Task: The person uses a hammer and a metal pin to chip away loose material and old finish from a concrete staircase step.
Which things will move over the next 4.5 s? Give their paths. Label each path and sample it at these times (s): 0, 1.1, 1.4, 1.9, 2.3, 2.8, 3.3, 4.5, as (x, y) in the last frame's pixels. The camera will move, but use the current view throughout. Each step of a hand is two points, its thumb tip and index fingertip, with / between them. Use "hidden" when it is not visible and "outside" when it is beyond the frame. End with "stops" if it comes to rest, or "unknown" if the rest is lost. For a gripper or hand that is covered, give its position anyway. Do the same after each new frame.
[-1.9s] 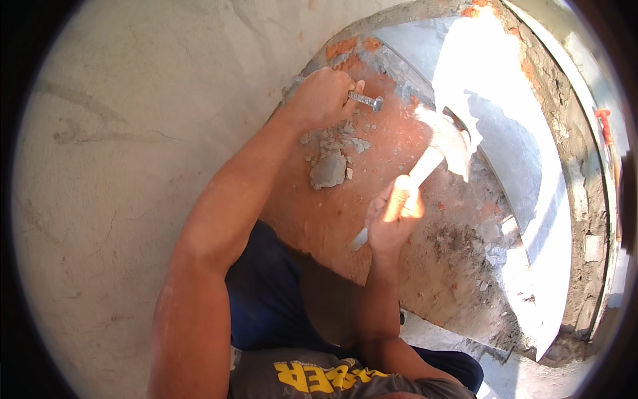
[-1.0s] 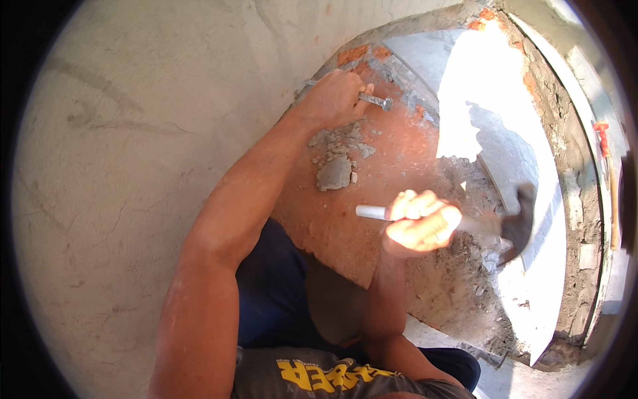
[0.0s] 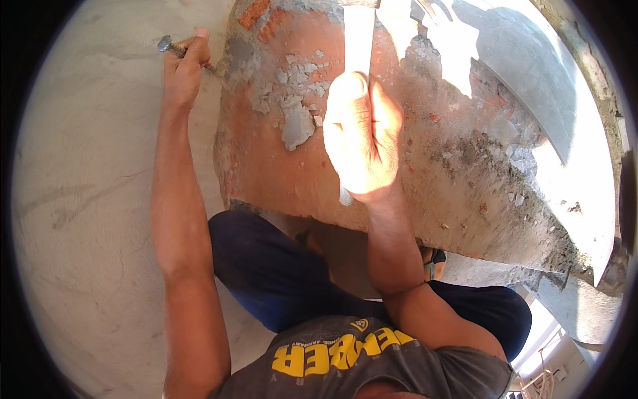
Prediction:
claw hammer with white and green handle: (358, 50) (267, 55) (258, 43) (289, 29) (354, 47) (399, 71) (433, 112) (488, 178)
metal chisel pin: (182, 53) (202, 51) (199, 48) (169, 67) (185, 77) (271, 82) (272, 72) (253, 70)
left hand: (204, 31)/(194, 61) (227, 35)/(229, 54) (223, 44)/(230, 49) (192, 40)/(190, 66) (214, 55)/(205, 87) (277, 61)/(263, 86) (274, 51)/(266, 76) (261, 48)/(252, 77)
right hand: (352, 86)/(332, 107) (272, 80)/(284, 91) (267, 77)/(276, 89) (294, 78)/(300, 95) (343, 81)/(341, 105) (394, 95)/(377, 115) (400, 124)/(379, 141) (415, 156)/(384, 163)

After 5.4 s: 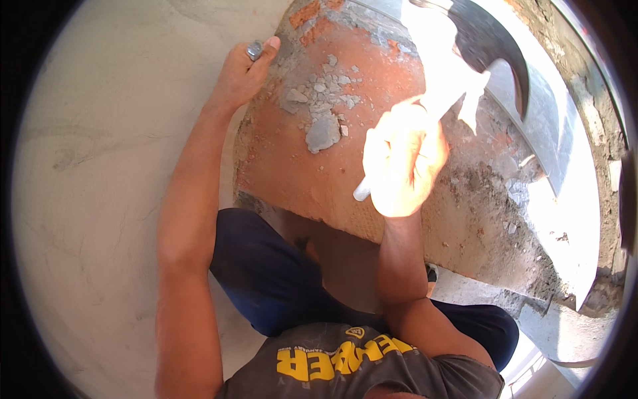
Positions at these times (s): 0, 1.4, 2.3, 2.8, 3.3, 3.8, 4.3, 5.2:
claw hammer with white and green handle: (444, 92) (391, 120) (425, 103) (486, 136) (380, 66) (353, 66) (323, 73) (388, 73)
metal chisel pin: (254, 53) (322, 70) (313, 58) (294, 45) (241, 43) (252, 49) (253, 51) (238, 46)
left hand: (270, 42)/(249, 69) (323, 60)/(318, 73) (318, 45)/(302, 67) (298, 36)/(287, 57) (265, 32)/(244, 56) (277, 48)/(262, 63) (280, 46)/(262, 64) (250, 35)/(249, 53)
right hand: (399, 116)/(381, 122) (361, 143)/(358, 159) (398, 126)/(387, 147) (443, 133)/(423, 144) (368, 96)/(369, 119) (336, 109)/(337, 109) (325, 106)/(330, 115) (375, 101)/(373, 111)

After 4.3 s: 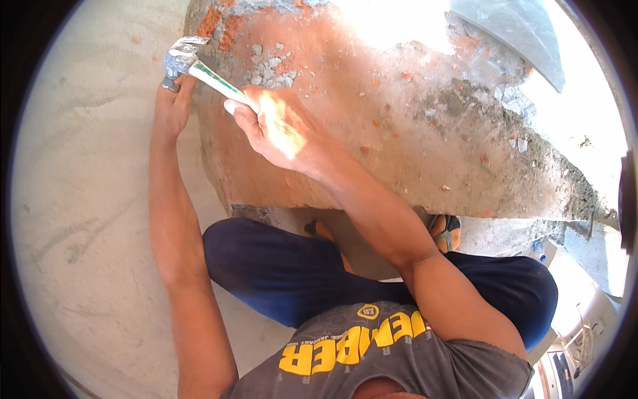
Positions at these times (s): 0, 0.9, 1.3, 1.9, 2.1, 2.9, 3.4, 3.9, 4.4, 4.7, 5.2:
claw hammer with white and green handle: (212, 80) (266, 40) (247, 52) (172, 94) (181, 119) (167, 91) (161, 59) (176, 98) (162, 86) (181, 94) (191, 59)
metal chisel pin: (171, 87) (150, 95) (177, 97) (180, 96) (181, 113) (176, 99) (180, 96) (180, 96) (182, 95) (181, 98) (187, 101)
left hand: (191, 68)/(185, 91) (154, 81)/(163, 94) (189, 92)/(193, 91) (196, 96)/(189, 95) (196, 101)/(192, 98) (191, 96)/(189, 99) (193, 95)/(191, 99) (192, 94)/(190, 96) (192, 95)/(191, 98) (190, 93)/(188, 95) (204, 104)/(204, 103)
right hand: (230, 107)/(242, 111) (267, 75)/(274, 86) (251, 89)/(261, 100) (200, 121)/(216, 119) (209, 129)/(223, 127) (189, 112)/(204, 113) (169, 100)/(184, 102) (185, 106)/(206, 113) (182, 105)/(196, 109) (194, 108)/(208, 111) (210, 95)/(218, 100)

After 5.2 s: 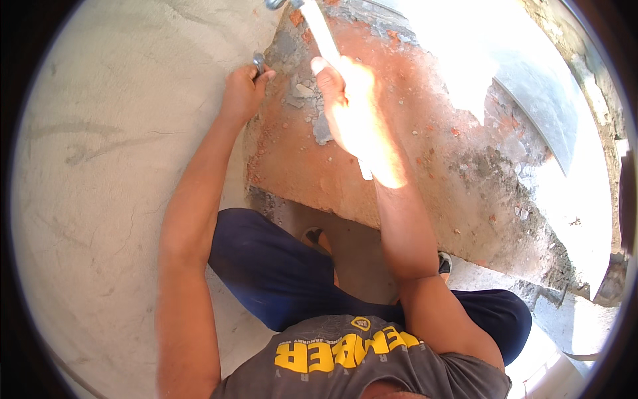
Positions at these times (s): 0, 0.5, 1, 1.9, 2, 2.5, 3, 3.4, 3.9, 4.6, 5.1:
claw hammer with white and green handle: (321, 33) (383, 29) (323, 38) (306, 25) (287, 47) (295, 33) (304, 17) (343, 27) (323, 33) (296, 71) (285, 62)
left hand: (276, 79)/(274, 78) (277, 73)/(277, 74) (269, 66)/(265, 67) (270, 58)/(265, 60) (271, 56)/(266, 58) (270, 58)/(264, 62) (269, 60)/(263, 64) (271, 76)/(271, 81) (273, 74)/(268, 75) stops
right hand: (322, 73)/(322, 81) (371, 58)/(364, 82) (322, 76)/(326, 93) (300, 56)/(310, 69) (298, 65)/(308, 78) (283, 26)/(298, 30) (292, 35)/(294, 43) (337, 59)/(333, 65) (324, 73)/(321, 83) (304, 92)/(314, 100) (297, 84)/(306, 96)

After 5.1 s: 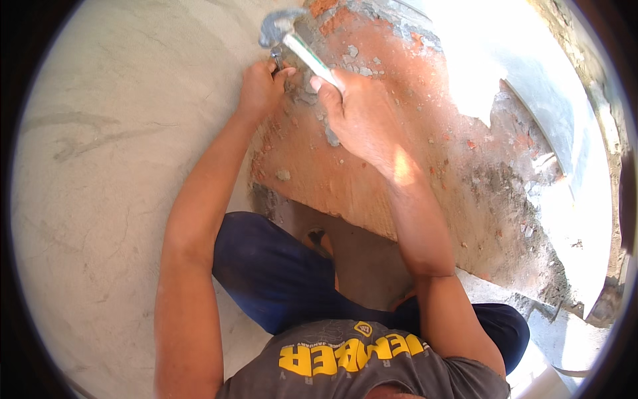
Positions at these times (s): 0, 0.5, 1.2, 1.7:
claw hammer with white and green handle: (308, 57) (319, 44) (351, 34) (322, 68)
right hand: (319, 83)/(327, 96) (327, 82)/(329, 92) (346, 85)/(344, 90) (335, 95)/(344, 104)

